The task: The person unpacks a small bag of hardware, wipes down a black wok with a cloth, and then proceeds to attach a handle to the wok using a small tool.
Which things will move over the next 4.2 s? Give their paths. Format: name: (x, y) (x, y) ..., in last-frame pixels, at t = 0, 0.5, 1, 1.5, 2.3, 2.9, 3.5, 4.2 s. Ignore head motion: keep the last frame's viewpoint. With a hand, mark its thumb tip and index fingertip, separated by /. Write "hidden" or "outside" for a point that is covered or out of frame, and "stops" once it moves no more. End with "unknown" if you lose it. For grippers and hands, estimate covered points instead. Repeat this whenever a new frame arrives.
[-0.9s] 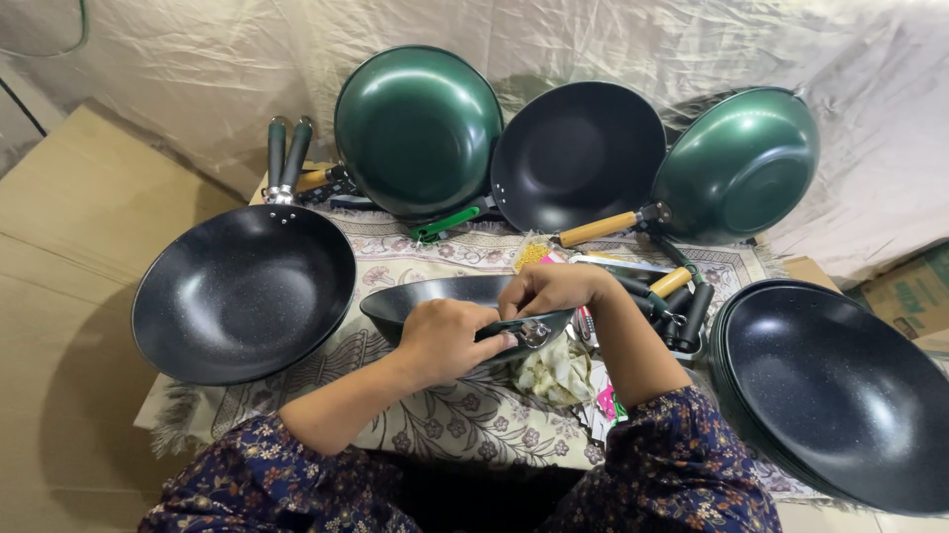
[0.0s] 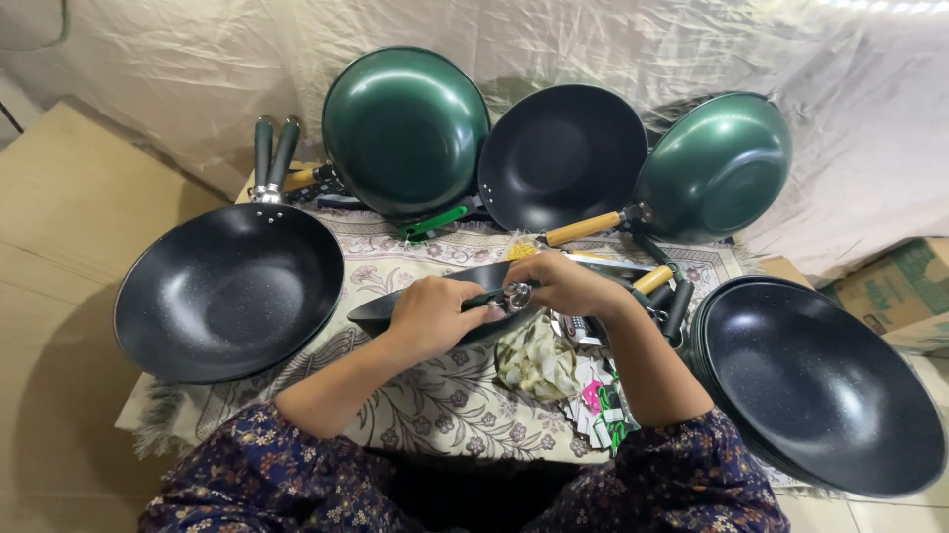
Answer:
black wok with green exterior: (442, 306) (444, 306) (447, 304) (454, 303) (456, 298) stops
dark wok handle with metal end: (495, 299) (498, 299) (504, 299) (514, 305) (518, 287) stops
left hand: (492, 312)/(486, 307) (495, 320)/(485, 312) (500, 319)/(493, 313) (505, 320)/(495, 321) (515, 300)/(495, 306) stops
right hand: (513, 305)/(498, 298) (514, 305)/(500, 293) (516, 307)/(511, 301) (522, 312)/(523, 309) (592, 306)/(595, 286) (650, 410)/(628, 392) (642, 394)/(630, 386) (635, 396)/(635, 392)

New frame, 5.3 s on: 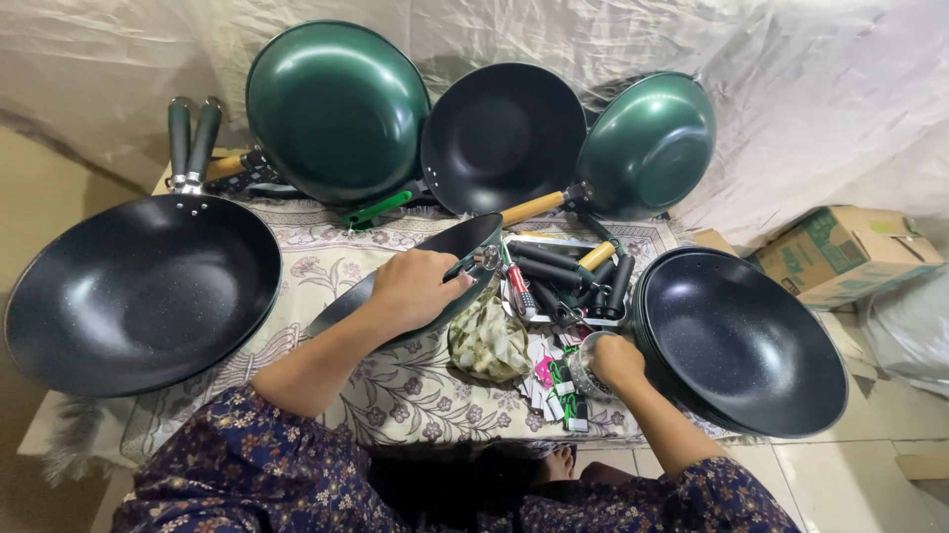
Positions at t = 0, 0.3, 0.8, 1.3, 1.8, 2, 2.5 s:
small metal screw: hidden hidden hidden (533, 312) (488, 291) stops
right hand: (593, 361)/(604, 359) (588, 368)/(603, 361) (592, 368)/(608, 357) (530, 323)/(541, 313) (481, 295)/(485, 292) stops

